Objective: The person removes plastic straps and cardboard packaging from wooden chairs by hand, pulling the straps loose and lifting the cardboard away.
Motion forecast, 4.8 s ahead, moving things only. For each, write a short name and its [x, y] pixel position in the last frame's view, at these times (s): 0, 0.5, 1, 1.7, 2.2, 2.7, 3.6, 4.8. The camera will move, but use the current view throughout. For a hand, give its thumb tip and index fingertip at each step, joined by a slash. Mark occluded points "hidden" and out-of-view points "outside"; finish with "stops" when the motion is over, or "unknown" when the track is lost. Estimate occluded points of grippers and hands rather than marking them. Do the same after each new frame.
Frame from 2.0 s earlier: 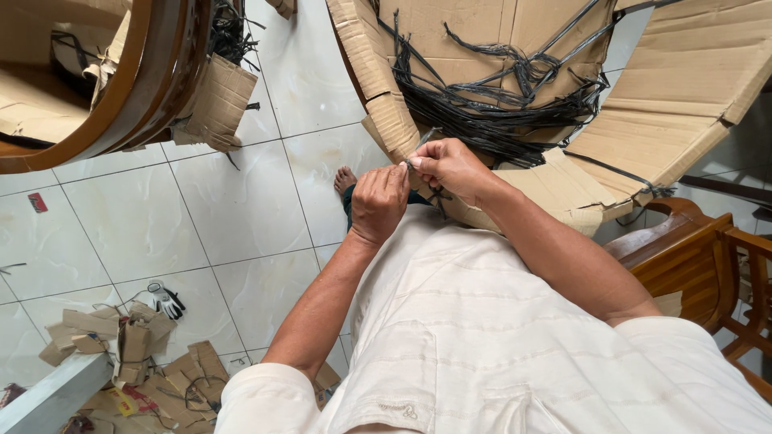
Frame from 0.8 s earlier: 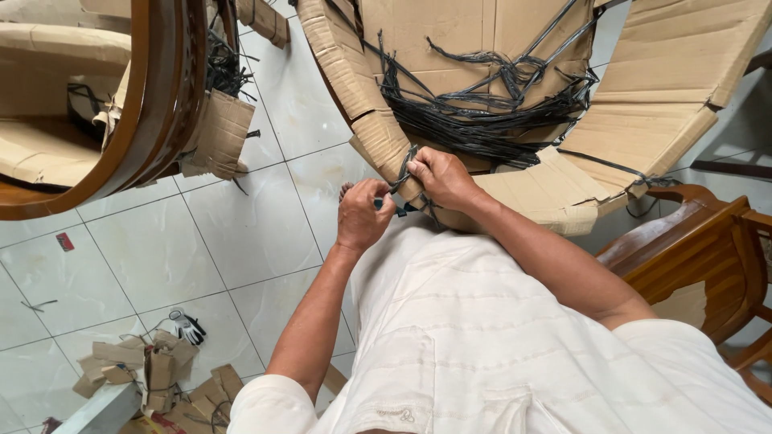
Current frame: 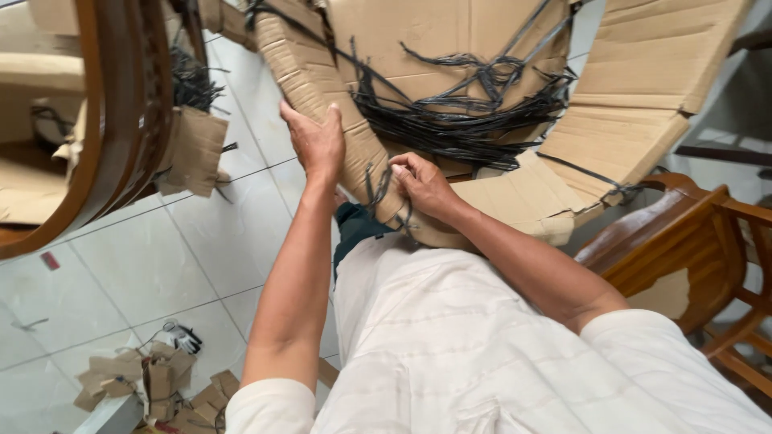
black plastic strap: [384, 80] [384, 80] [384, 80] [384, 80] [381, 75] [423, 52] [458, 99] [447, 122]
left hand: [330, 110]/[281, 104] [315, 114]/[275, 105] [317, 115]/[277, 107] [316, 107]/[283, 103] [317, 98]/[288, 98] [317, 106]/[288, 102] [399, 120]/[395, 141] [275, 142]/[284, 164]
right hand: [396, 167]/[390, 162] [399, 170]/[396, 169] [398, 168]/[397, 167] [419, 111]/[415, 105] [395, 95]/[401, 99] [430, 70]/[430, 70] [535, 29]/[532, 36] [588, 37]/[588, 45]

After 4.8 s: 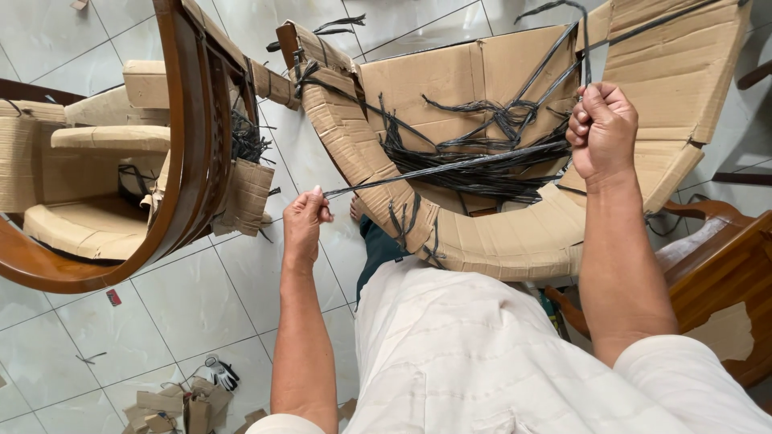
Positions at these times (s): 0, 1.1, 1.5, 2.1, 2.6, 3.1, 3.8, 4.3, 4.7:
black plastic strap: [464, 164] [387, 122] [382, 123] [364, 171] [327, 174] [360, 168] [342, 184] [344, 181] [346, 176]
left hand: [318, 187]/[325, 205] [342, 239]/[347, 241] [370, 212]/[376, 214] [362, 180]/[374, 180] [317, 193]/[323, 191] [352, 173]/[357, 178] [366, 172]/[373, 172] [344, 172]/[352, 171] [352, 165]/[357, 171]
right hand: [585, 87]/[587, 94] [413, 149]/[416, 149] [390, 160]/[396, 163] [409, 176]/[412, 177] [422, 155]/[427, 168] [400, 173]/[409, 173] [353, 163]/[353, 169] [375, 161]/[369, 162] [376, 161]/[371, 159]

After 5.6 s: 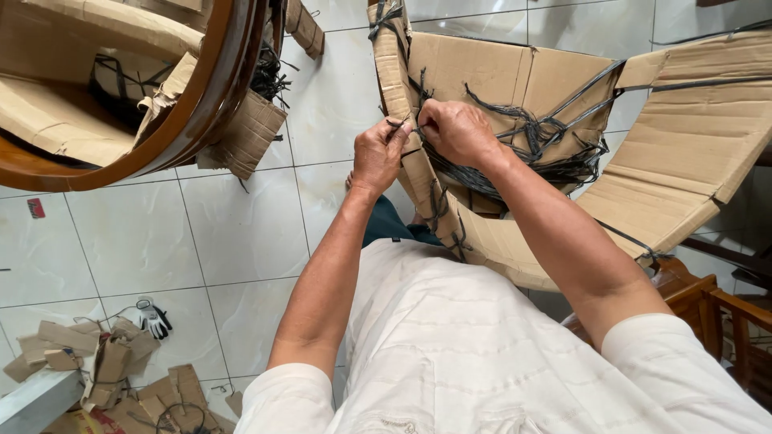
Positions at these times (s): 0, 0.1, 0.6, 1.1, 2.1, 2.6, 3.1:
black plastic strap: [410, 131] [407, 131] [400, 128] [393, 129] [398, 141] [402, 143] [403, 136]
left hand: [408, 126]/[408, 130] [401, 124]/[402, 128] [393, 120]/[397, 125] [383, 115]/[389, 127] [404, 138]/[394, 140] [394, 133]/[393, 154] [397, 132]/[399, 136]
right hand: [426, 130]/[425, 124] [421, 133]/[419, 128] [413, 129]/[404, 124] [399, 138]/[401, 129] [403, 136]/[410, 137] [405, 132]/[413, 133] [407, 129]/[415, 136]

